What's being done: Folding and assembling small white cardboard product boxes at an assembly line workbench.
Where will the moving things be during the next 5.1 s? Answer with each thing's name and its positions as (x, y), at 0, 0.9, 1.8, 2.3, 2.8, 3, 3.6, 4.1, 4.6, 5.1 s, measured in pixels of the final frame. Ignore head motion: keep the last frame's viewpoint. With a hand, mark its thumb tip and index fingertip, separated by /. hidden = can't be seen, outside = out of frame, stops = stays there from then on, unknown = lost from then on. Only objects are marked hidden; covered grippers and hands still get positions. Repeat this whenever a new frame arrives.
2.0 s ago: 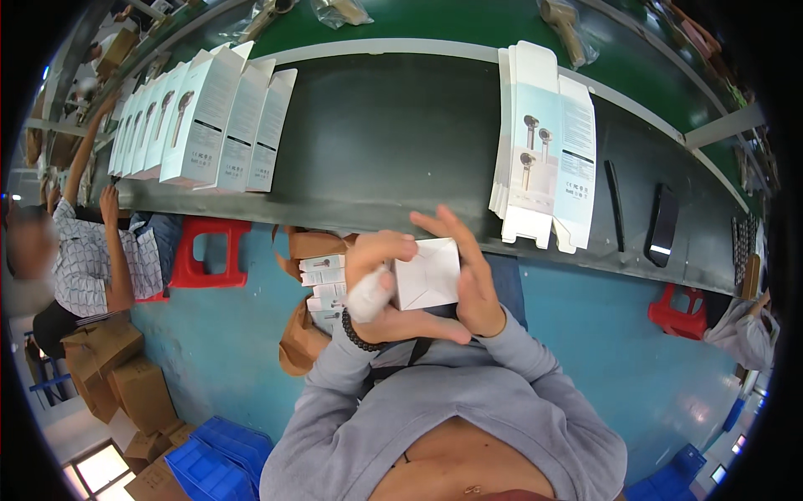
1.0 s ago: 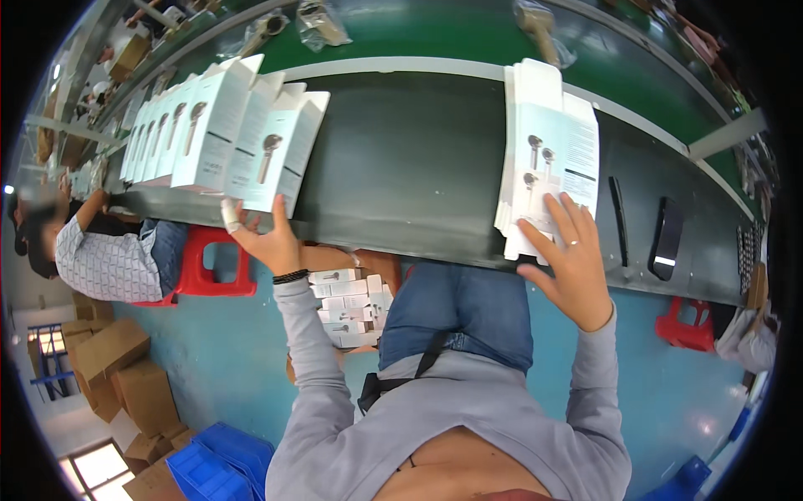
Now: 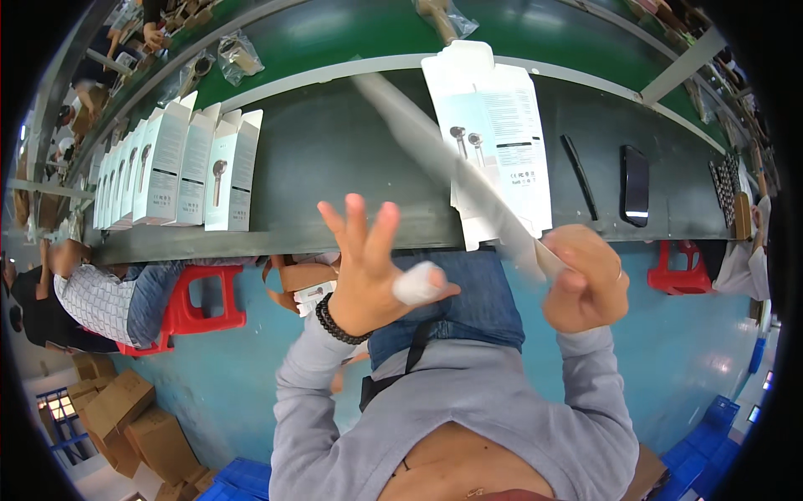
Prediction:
white and pale blue product box: (458, 175) (358, 271) (401, 256) (398, 269) (372, 268) (357, 284) (207, 176) (213, 167) stops
white and pale blue product box: (492, 140) (492, 140) (492, 140) (492, 140) (492, 140) (492, 140) (492, 140) (454, 183) (401, 268) (399, 240)
left hand: (451, 280)/(428, 255) (373, 347)/(362, 219) (400, 263)/(348, 221) (447, 312)/(361, 283) (434, 316)/(304, 267) (399, 329)/(333, 229) (213, 218)/(165, 235) (382, 260)/(301, 256) (400, 304)/(420, 280) (401, 290)/(354, 232)
right hand: (539, 264)/(543, 248) (407, 276)/(409, 221) (416, 277)/(415, 229) (402, 274)/(389, 236) (389, 301)/(388, 220) (383, 327)/(374, 244) (495, 260)/(482, 209) (551, 250)/(547, 239) (492, 221)/(481, 214) (437, 249)/(424, 235)

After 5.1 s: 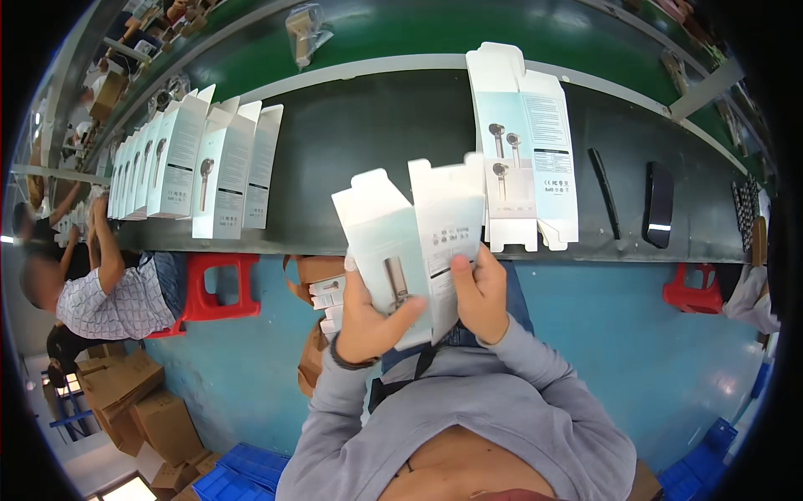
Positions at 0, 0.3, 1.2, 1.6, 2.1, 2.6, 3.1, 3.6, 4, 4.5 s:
white and pale blue product box: (414, 250) (387, 270) (418, 289) (402, 294) (408, 291) (310, 291) (196, 170) (195, 161) stops
white and pale blue product box: (523, 148) (523, 148) (523, 148) (523, 148) (523, 148) (523, 148) (523, 148) (526, 144) (420, 257) (415, 256)
left hand: (413, 304)/(368, 241) (398, 347)/(389, 229) (426, 299)/(380, 248) (450, 320)/(377, 282) (457, 334)/(382, 305) (298, 345)/(204, 280) (187, 218)/(150, 247) (242, 235)/(149, 262) (440, 291)/(474, 263) (414, 277)/(359, 219)
right hand: (452, 263)/(440, 245) (440, 281)/(436, 242) (437, 303)/(437, 249) (426, 293)/(420, 279) (413, 293)/(414, 244) (404, 325)/(402, 259) (503, 259)/(507, 202) (530, 251)/(535, 232) (526, 250)/(517, 245) (433, 295)/(443, 242)

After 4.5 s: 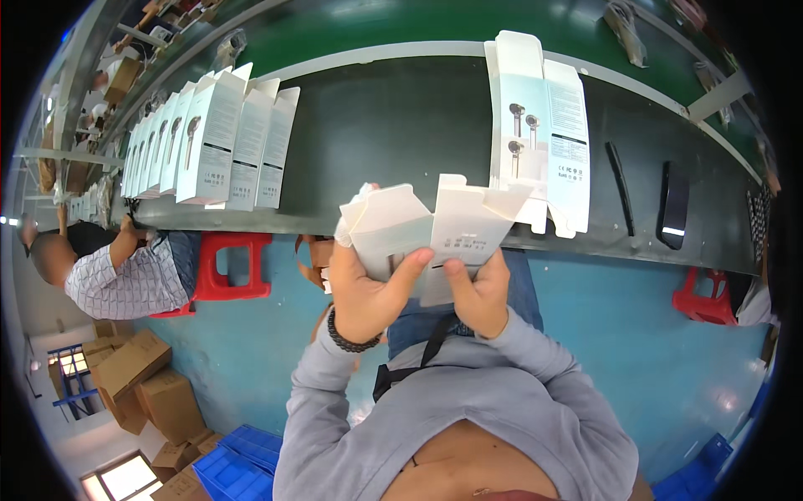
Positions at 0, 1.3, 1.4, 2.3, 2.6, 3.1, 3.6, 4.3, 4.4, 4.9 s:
white and pale blue product box: (429, 238) (429, 265) (436, 269) (426, 267) (419, 269) (422, 269) (382, 266) (276, 171) (284, 172) (288, 161)
white and pale blue product box: (541, 135) (541, 135) (541, 135) (541, 135) (541, 135) (541, 135) (541, 135) (541, 135) (541, 135) (451, 157)
left hand: (427, 259)/(374, 198) (446, 285)/(415, 229) (437, 277)/(382, 223) (426, 265)/(402, 232) (461, 306)/(402, 244) (468, 302)/(422, 242) (383, 317)/(255, 239) (263, 231)/(205, 244) (278, 215)/(222, 233) (415, 255)/(314, 244)
right hand: (446, 279)/(457, 226) (443, 292)/(456, 231) (455, 284)/(464, 235) (473, 242)/(442, 224) (436, 259)/(424, 231) (430, 258)/(425, 230) (414, 309)/(424, 220) (505, 237)/(500, 180) (513, 240)/(502, 192) (564, 263)/(570, 240)

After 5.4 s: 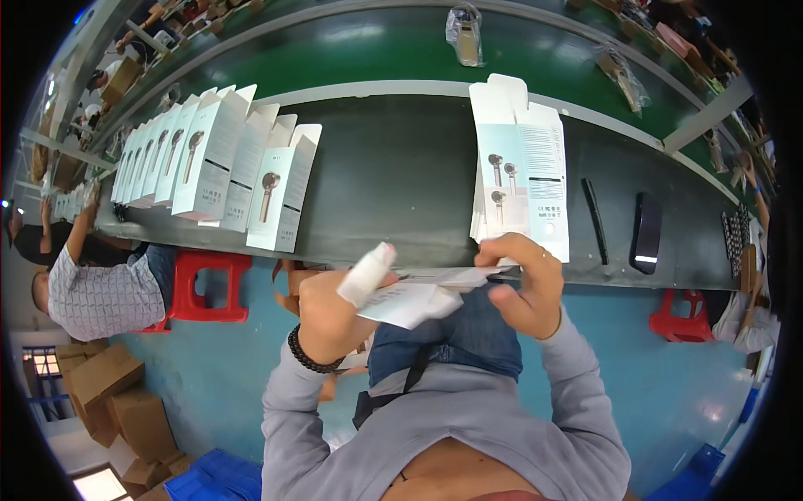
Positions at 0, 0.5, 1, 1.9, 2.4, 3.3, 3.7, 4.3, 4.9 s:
white and pale blue product box: (420, 291) (386, 287) (429, 266) (417, 283) (422, 281) (261, 189) (263, 172) stops
white and pale blue product box: (522, 173) (522, 173) (522, 173) (522, 173) (522, 173) (522, 173) (524, 172) (430, 264) (402, 261)
left hand: (402, 300)/(389, 252) (375, 362)/(401, 227) (425, 333)/(394, 246) (430, 315)/(355, 262) (459, 337)/(411, 270) (254, 241)/(195, 255) (269, 217)/(203, 243) (439, 298)/(459, 280) (398, 302)/(364, 247)
right hand: (480, 294)/(482, 245) (420, 299)/(416, 260) (419, 318)/(439, 240) (412, 292)/(410, 264) (421, 279)/(426, 249) (503, 277)/(505, 228) (507, 272)/(504, 250) (525, 258)/(523, 252) (423, 301)/(434, 259)

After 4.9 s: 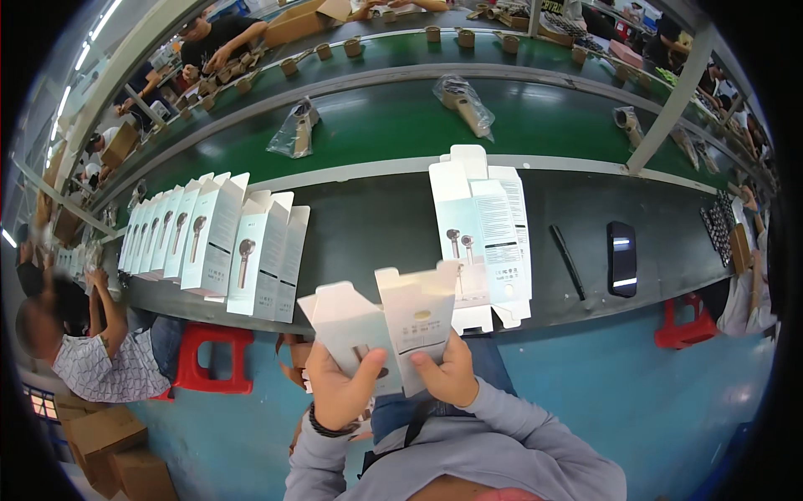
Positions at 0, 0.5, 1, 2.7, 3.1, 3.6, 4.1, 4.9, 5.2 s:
white and pale blue product box: (383, 328) (379, 314) (393, 339) (329, 366) (228, 256) (232, 244) stops
white and pale blue product box: (477, 235) (477, 235) (477, 235) (477, 235) (477, 235) (474, 241) (388, 340) (363, 341) (401, 311)
left hand: (381, 363)/(348, 320) (413, 368)/(343, 300) (410, 389)/(389, 327) (355, 402)/(308, 325) (216, 309)/(168, 316) (358, 333)/(260, 320) (406, 359)/(427, 343) (354, 398)/(386, 299) (408, 357)/(353, 301)
right hand: (407, 361)/(413, 324) (422, 363)/(428, 292) (397, 377)/(407, 309) (378, 404)/(372, 326) (471, 342)/(455, 299) (502, 330)/(497, 318) (471, 321)/(467, 314) (401, 351)/(389, 323) (426, 350)/(422, 286)

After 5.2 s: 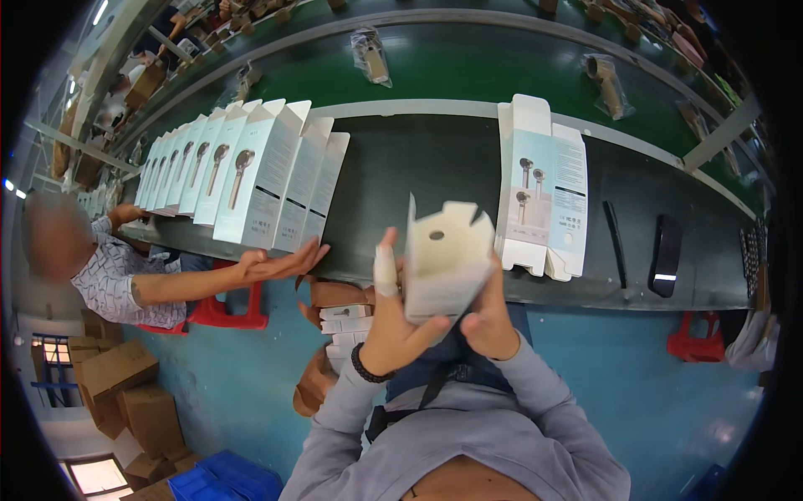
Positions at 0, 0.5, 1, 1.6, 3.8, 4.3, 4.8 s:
white and pale blue product box: (445, 266) (449, 283) (454, 285) (450, 290) (319, 184) stops
left hand: (447, 319)/(393, 247) (460, 314)/(454, 269) (449, 293)/(426, 256) (478, 312)/(446, 273) (334, 237)/(285, 242) (451, 265)/(430, 235) (487, 285)/(458, 242)
right hand: (468, 314)/(470, 240) (452, 310)/(467, 251) (475, 294)/(475, 255) (452, 288)/(453, 262) (601, 327)/(617, 278) (519, 266)/(517, 240) (536, 278)/(536, 260)

